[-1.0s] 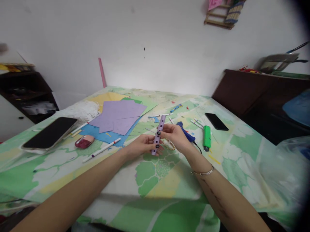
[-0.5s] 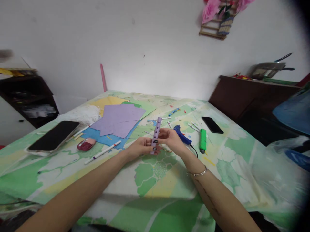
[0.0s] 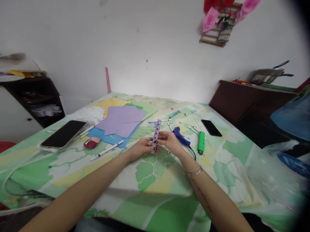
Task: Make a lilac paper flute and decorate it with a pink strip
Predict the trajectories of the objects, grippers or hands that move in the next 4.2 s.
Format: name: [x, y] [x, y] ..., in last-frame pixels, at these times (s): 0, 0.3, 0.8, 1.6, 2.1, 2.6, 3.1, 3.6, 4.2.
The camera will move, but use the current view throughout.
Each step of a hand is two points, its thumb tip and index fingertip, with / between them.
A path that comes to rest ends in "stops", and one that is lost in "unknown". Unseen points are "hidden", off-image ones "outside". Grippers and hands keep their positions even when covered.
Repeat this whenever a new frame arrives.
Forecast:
left hand: [158, 150]/[161, 142] [158, 149]/[160, 141] [159, 149]/[159, 142] [158, 151]/[160, 142] [158, 149]/[156, 137] [154, 146]/[152, 140] [152, 139]/[154, 134] [152, 139]/[153, 134] [150, 137]/[151, 133]
right hand: [154, 142]/[153, 135] [154, 144]/[153, 138] [155, 145]/[153, 138] [155, 144]/[155, 136] [155, 143]/[155, 136] [162, 131]/[162, 129] [160, 134]/[161, 131] [163, 133]/[164, 129] [165, 131]/[172, 127]

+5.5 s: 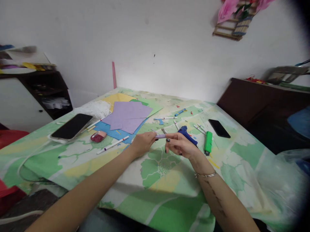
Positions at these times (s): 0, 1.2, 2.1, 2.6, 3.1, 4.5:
lilac paper flute with black dots: [158, 137] [160, 135] [166, 137] [167, 139] [161, 126] [157, 126]
left hand: [156, 138]/[154, 140] [157, 140]/[156, 136] [162, 141]/[165, 144] [164, 145]/[165, 147] [163, 140]/[161, 136] [159, 141]/[159, 137]
right hand: [167, 141]/[158, 137] [169, 134]/[167, 138] [173, 127]/[173, 128] [173, 127]/[173, 128] [160, 135]/[160, 131] [159, 139]/[155, 136]

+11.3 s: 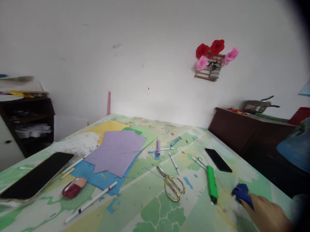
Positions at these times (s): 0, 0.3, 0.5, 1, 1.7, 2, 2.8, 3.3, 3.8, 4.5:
blue hot glue gun: [244, 196] [249, 201] stops
gold-handled scissors: [170, 182] [170, 182] [167, 181] [165, 176] [169, 183] [170, 184] [176, 194] stops
thin paper sliver: [153, 173] [153, 173] [153, 173] [153, 173] [153, 173] [153, 173] [156, 178] [151, 163] [150, 163] [152, 168]
right hand: [238, 196]/[239, 198] [195, 173]/[193, 170] [173, 174]/[171, 178] [169, 183]/[164, 181] [172, 177]/[167, 176] [174, 178]/[168, 176] [165, 183]/[161, 184] [167, 179]/[164, 177] [164, 183]/[166, 182] [160, 188]/[161, 187]

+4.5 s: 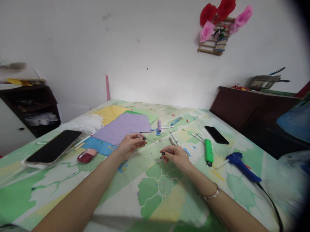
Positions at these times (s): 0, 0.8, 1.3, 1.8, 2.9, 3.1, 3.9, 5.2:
gold-handled scissors: [172, 144] [172, 144] [172, 144] [173, 149] [168, 140] [166, 137] [165, 133] [168, 134]
lilac paper sheets: [124, 128] [124, 128] [124, 128] [125, 129] [126, 125] [127, 123] [133, 128] [140, 132]
left hand: [146, 138]/[144, 137] [141, 136]/[141, 135] [128, 130]/[130, 130] [124, 140]/[112, 135] [126, 138]/[126, 136] [127, 139]/[130, 138] [127, 128]/[117, 122] unknown
right hand: [161, 153]/[162, 153] [166, 152]/[168, 151] [170, 144]/[169, 151] [176, 151]/[173, 150] [173, 155]/[170, 148] [173, 156]/[170, 149] [172, 153]/[170, 150] [172, 153]/[170, 150]

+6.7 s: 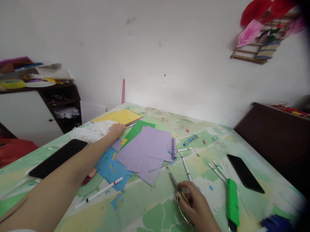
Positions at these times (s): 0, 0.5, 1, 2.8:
gold-handled scissors: [181, 193] [180, 194] [180, 194] [189, 179]
paper stack with yellow top sheet: [119, 117] [122, 116] [121, 124] [121, 124]
left hand: [122, 129]/[122, 130] [120, 122]/[119, 124] [128, 131]/[128, 133] unknown
right hand: [181, 196]/[177, 188] [181, 197]/[177, 189] [181, 197]/[177, 189] [190, 195]/[185, 183]

